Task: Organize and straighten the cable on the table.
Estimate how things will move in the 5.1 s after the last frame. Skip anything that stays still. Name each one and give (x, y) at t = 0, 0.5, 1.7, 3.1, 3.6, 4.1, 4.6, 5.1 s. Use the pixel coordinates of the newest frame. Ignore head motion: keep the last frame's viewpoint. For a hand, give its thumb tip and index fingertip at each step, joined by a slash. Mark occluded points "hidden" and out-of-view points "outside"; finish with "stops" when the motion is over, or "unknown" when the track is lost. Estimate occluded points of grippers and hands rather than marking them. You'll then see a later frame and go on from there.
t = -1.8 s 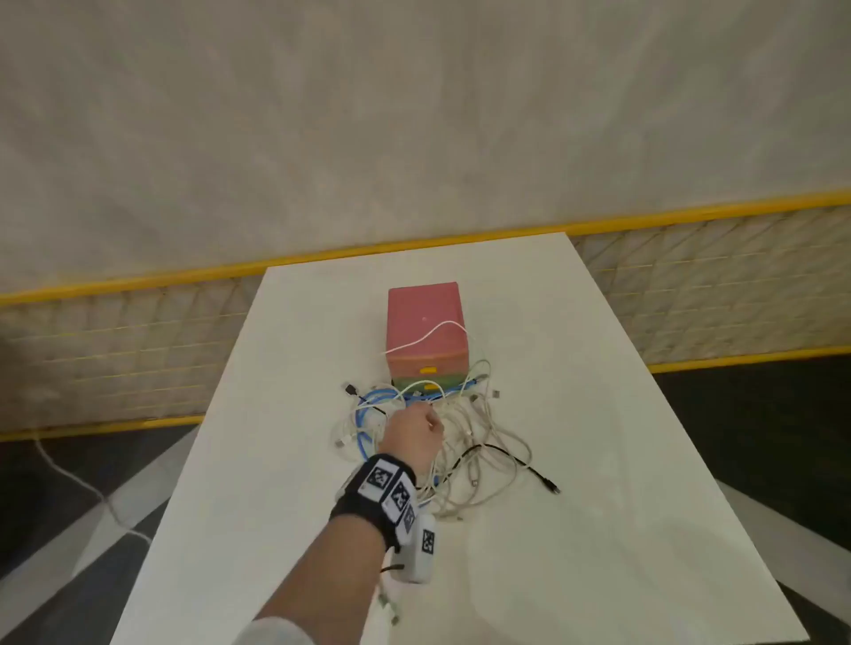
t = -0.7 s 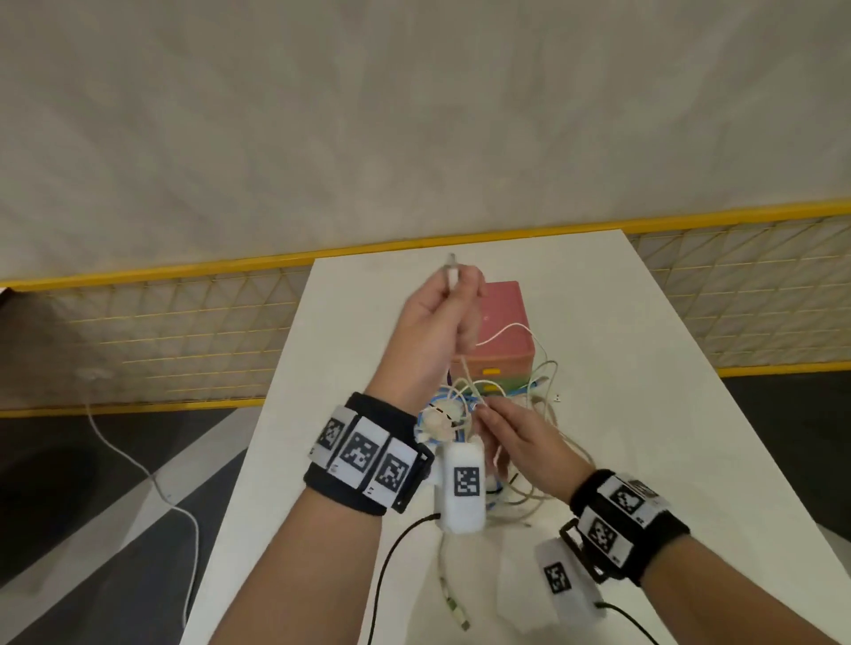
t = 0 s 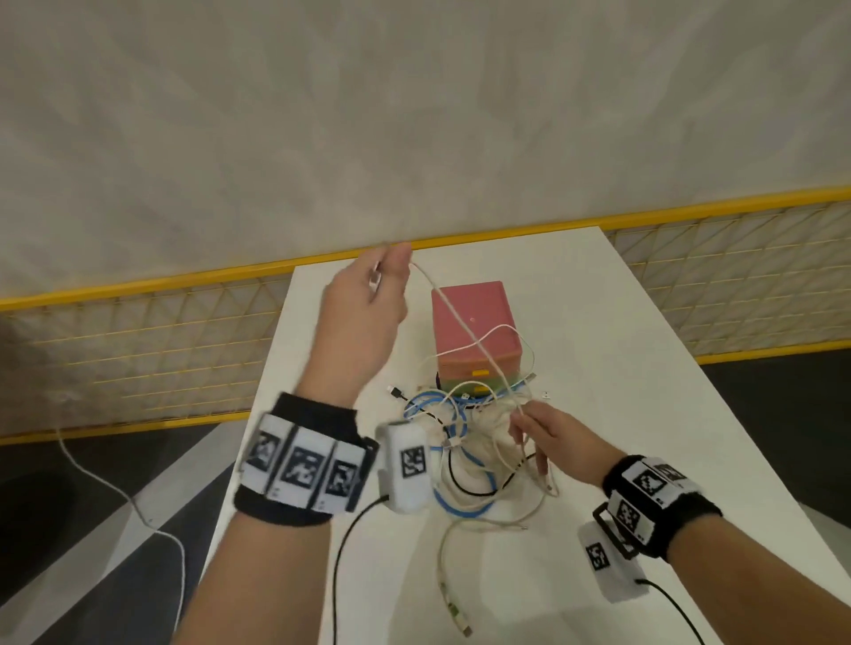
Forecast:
white cable: (465, 328) (492, 387) (495, 365) (461, 342) (440, 326) (322, 400) (287, 436) (284, 422)
black cable: (468, 489) (468, 489) (468, 489) (468, 489) (468, 489) (468, 489) (468, 489) (435, 471)
left hand: (406, 244)/(410, 288) (520, 389)/(508, 393) (475, 358)/(479, 300) (418, 318)/(416, 327) (400, 284)/(401, 294) (465, 374)/(465, 342) (395, 392)/(388, 344) (346, 413)/(365, 403)
right hand: (512, 412)/(518, 438) (506, 396)/(505, 415) (522, 408)/(512, 418) (554, 408)/(552, 399) (494, 418)/(485, 413) (496, 394)/(479, 382) (434, 386)/(434, 390) (408, 392)/(399, 400)

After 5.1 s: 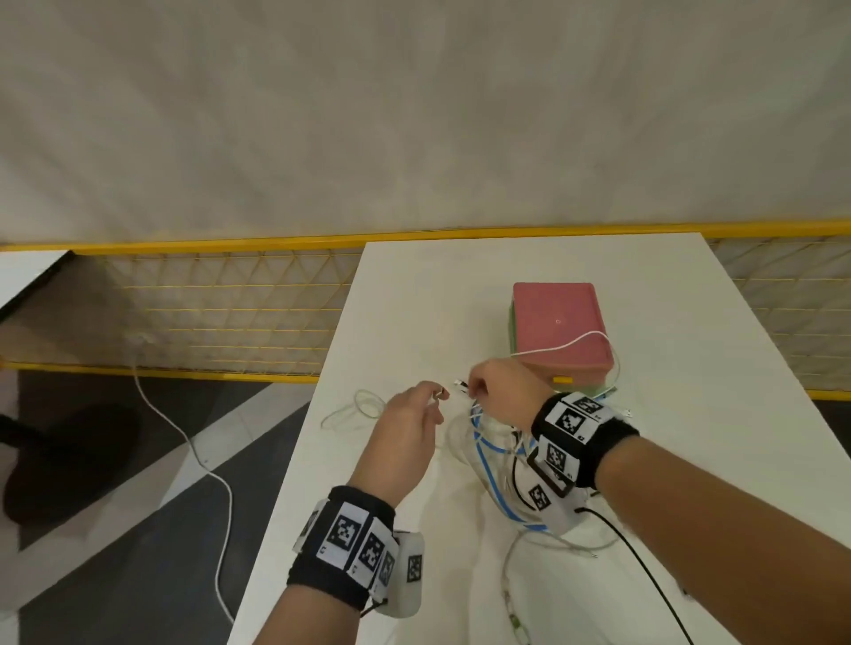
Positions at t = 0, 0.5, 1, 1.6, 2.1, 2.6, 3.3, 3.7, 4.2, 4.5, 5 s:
white cable: (366, 404) (335, 412) (355, 407) (443, 368) (451, 430) (361, 383) (341, 390) (364, 386) (392, 380) (417, 374) (418, 370)
black cable: (513, 479) (457, 386) (478, 390) (461, 341) (496, 390) (431, 333) (402, 330) (395, 355) (426, 352) (455, 352) (464, 349)
thin white cable: (578, 339) (578, 339) (578, 339) (578, 339) (578, 339) (578, 339) (578, 339) (578, 339) (603, 334) (575, 342) (593, 353)
left hand: (428, 404)/(447, 396) (405, 390)/(412, 384) (441, 331)/(454, 327) (397, 239)/(416, 256) (514, 325)/(493, 353) (506, 363)/(498, 359) (425, 358)/(425, 366) (483, 371)/(491, 378) (539, 337)/(547, 348) (555, 321)/(568, 337) (539, 394)/(549, 405)
right hand: (487, 390)/(474, 397) (465, 386)/(462, 382) (454, 347)/(460, 326) (494, 383)/(492, 408) (519, 338)/(508, 360) (515, 377)/(499, 373) (515, 393)/(508, 399) (607, 380)/(616, 347) (585, 386)/(581, 382) (559, 426)/(540, 421) (644, 268)/(599, 265)

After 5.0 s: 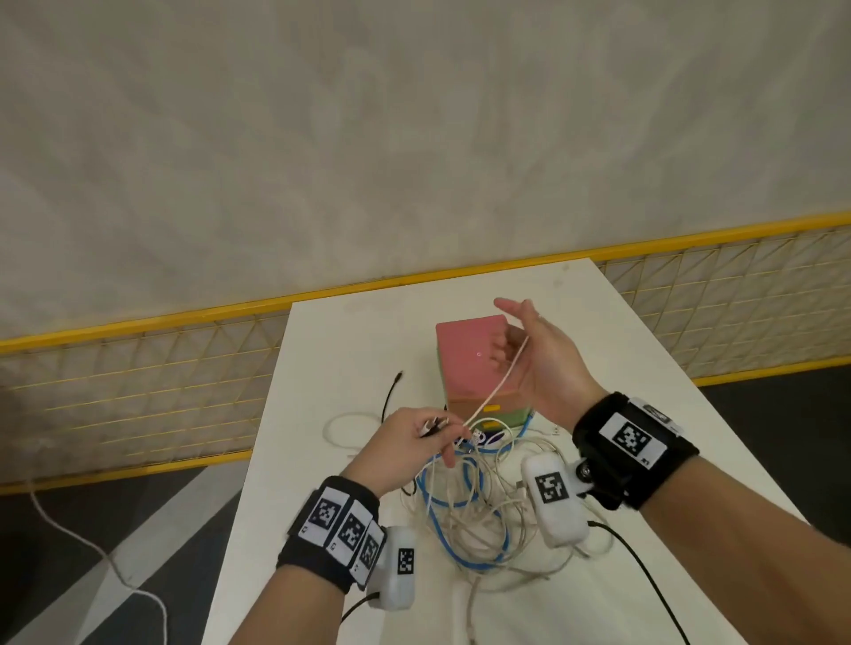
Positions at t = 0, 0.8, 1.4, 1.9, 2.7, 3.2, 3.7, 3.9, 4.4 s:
white cable: (346, 426) (401, 414) hidden hidden hidden hidden hidden (405, 546) (406, 550)
black cable: (388, 396) (420, 391) (412, 380) (405, 372) (416, 377) (419, 377) (422, 384) (384, 449) (381, 471)
thin white cable: (503, 380) (440, 368) (434, 366) (442, 364) (435, 371) (442, 369) (439, 386) (441, 374) (434, 371)
left hand: (464, 428)/(474, 436) (391, 297)/(408, 294) (452, 368)/(436, 390) (429, 358)/(426, 315) (443, 355)/(433, 370) (443, 365)/(439, 370) (440, 374)/(443, 369) (347, 304)/(351, 305) (371, 328)/(370, 323)
right hand: (527, 300)/(493, 302) (460, 371)/(463, 397) (446, 352)/(454, 381) (458, 370)/(463, 396) (457, 363)/(457, 387) (455, 365)/(453, 390) (461, 375)/(453, 398) (476, 390)/(473, 414) (477, 389)/(467, 412)

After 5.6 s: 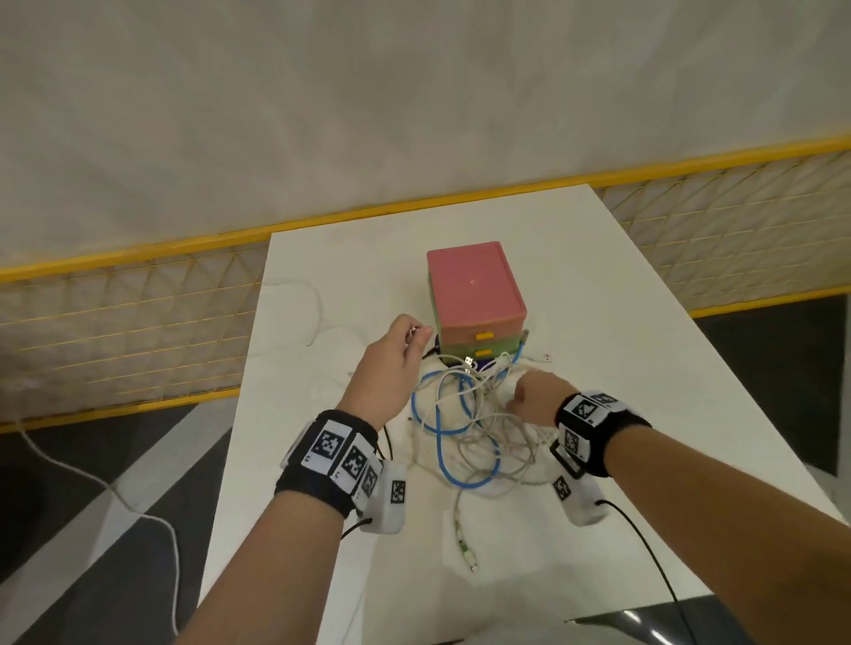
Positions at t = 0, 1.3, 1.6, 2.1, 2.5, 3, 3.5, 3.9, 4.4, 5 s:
black cable: (388, 439) (420, 357) (389, 406) (383, 401) (408, 421) (399, 420) (379, 407) (397, 410) (387, 398) (381, 415)
thin white cable: (316, 313) (307, 306) (306, 299) (311, 304) (315, 306) (315, 301) (312, 301) (310, 302) (308, 303) (304, 298)
white cable: (508, 392) (447, 335) (462, 344) (441, 278) (470, 282) (456, 288) (434, 314) (464, 306) (451, 323) (334, 290)
left hand: (428, 327)/(424, 339) (396, 229)/(413, 262) (438, 265)/(440, 265) (334, 224)/(343, 239) (495, 326)/(485, 328) (474, 308)/(479, 298) (352, 263)/(313, 224) (443, 286)/(432, 302) (435, 313)/(416, 321) (413, 321)/(404, 328)
right hand: (510, 404)/(524, 408) (471, 357)/(477, 389) (503, 345)/(509, 373) (528, 349)/(532, 376) (489, 336)/(489, 354) (475, 314)/(480, 335) (499, 327)/(496, 355) (480, 323)/(485, 347) (470, 338)/(476, 353) (514, 335)/(510, 343)

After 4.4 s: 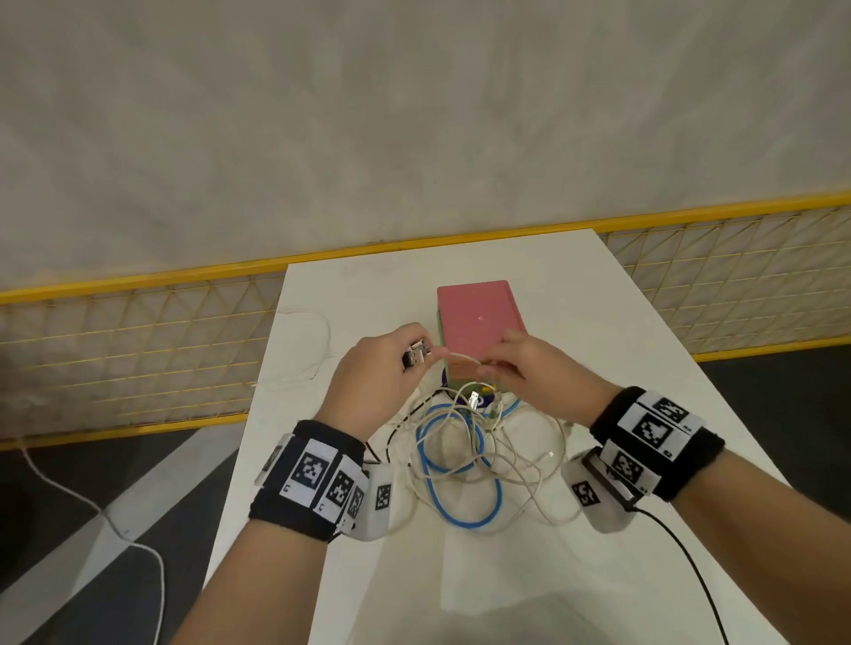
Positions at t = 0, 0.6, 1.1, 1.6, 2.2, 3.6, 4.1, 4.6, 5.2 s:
black cable: (396, 428) (389, 445) (398, 460) (405, 428) (430, 421) (430, 457) (410, 460) (410, 460) (409, 449)
white cable: (460, 356) (351, 321) (363, 318) stops
thick white cable: hidden (553, 420) (544, 419) (527, 349) (455, 369) (476, 376) (479, 366) (478, 362) (489, 349)
left hand: (446, 347)/(427, 354) (424, 353)/(415, 360) (431, 352)/(421, 361) (427, 315)/(429, 323) (445, 307)/(456, 326) (492, 361)/(466, 372) (493, 363)/(488, 358) (486, 357)/(483, 351) (471, 343)/(465, 348)
right hand: (478, 372)/(483, 387) (520, 371)/(516, 378) (549, 419)/(525, 414) (532, 363)/(528, 356) (453, 385)/(456, 414) (482, 375)/(488, 401) (491, 372)/(483, 394) (492, 370)/(493, 393) (497, 358)/(492, 374)

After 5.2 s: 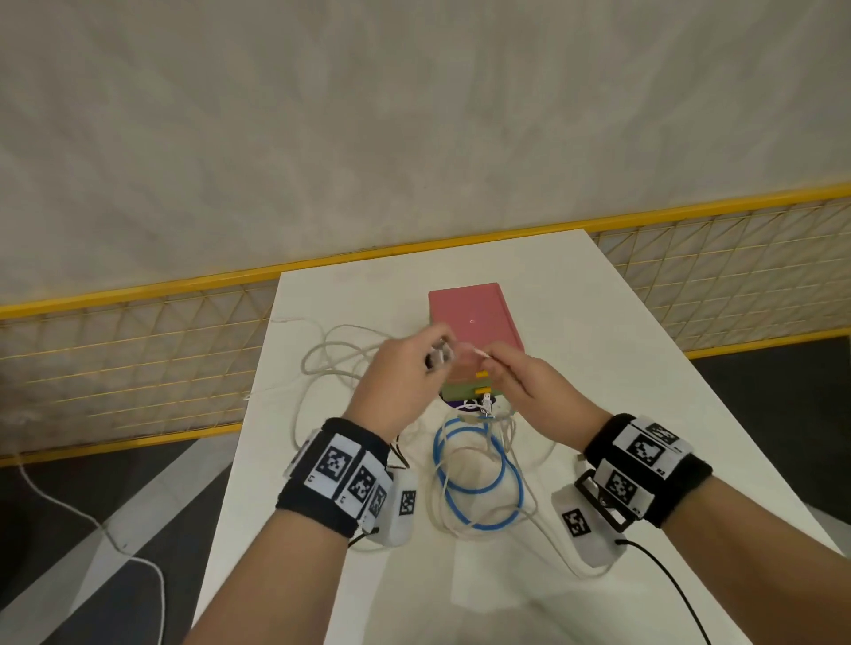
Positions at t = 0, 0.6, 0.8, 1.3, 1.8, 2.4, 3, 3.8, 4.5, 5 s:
white cable: hidden hidden (387, 530) hidden hidden hidden hidden (379, 547) stops
black cable: (399, 455) (391, 444) (386, 443) (391, 459) (390, 461) (399, 457) (406, 423) (397, 430) stops
white cable: (346, 327) (343, 326) (323, 333) (339, 324) (339, 328) (339, 327) (338, 329) (389, 342) (400, 351) (400, 351)
thick white cable: (476, 352) (436, 340) (268, 378) (267, 439) (263, 446) (293, 420) (311, 398) (264, 386) (272, 382) (271, 391)
blue network cable: (477, 472) (477, 472) (477, 472) (477, 472) (452, 465) (433, 442) (432, 450) (481, 396) (434, 335) (407, 328)
left hand: (459, 348)/(453, 352) (431, 351)/(422, 337) (403, 346)/(360, 287) (392, 367)/(384, 384) (389, 362)/(383, 381) (436, 360)/(426, 350) (431, 311)/(434, 332) (380, 285)/(368, 296) (404, 296)/(396, 289) (405, 296)/(396, 288)
right hand: (486, 361)/(480, 377) (459, 343)/(462, 362) (424, 297)/(398, 247) (489, 398)/(500, 408) (491, 405)/(488, 415) (457, 360)/(457, 353) (441, 364)/(437, 355) (496, 336)/(499, 357) (467, 347)/(471, 372) (466, 352)/(472, 377)

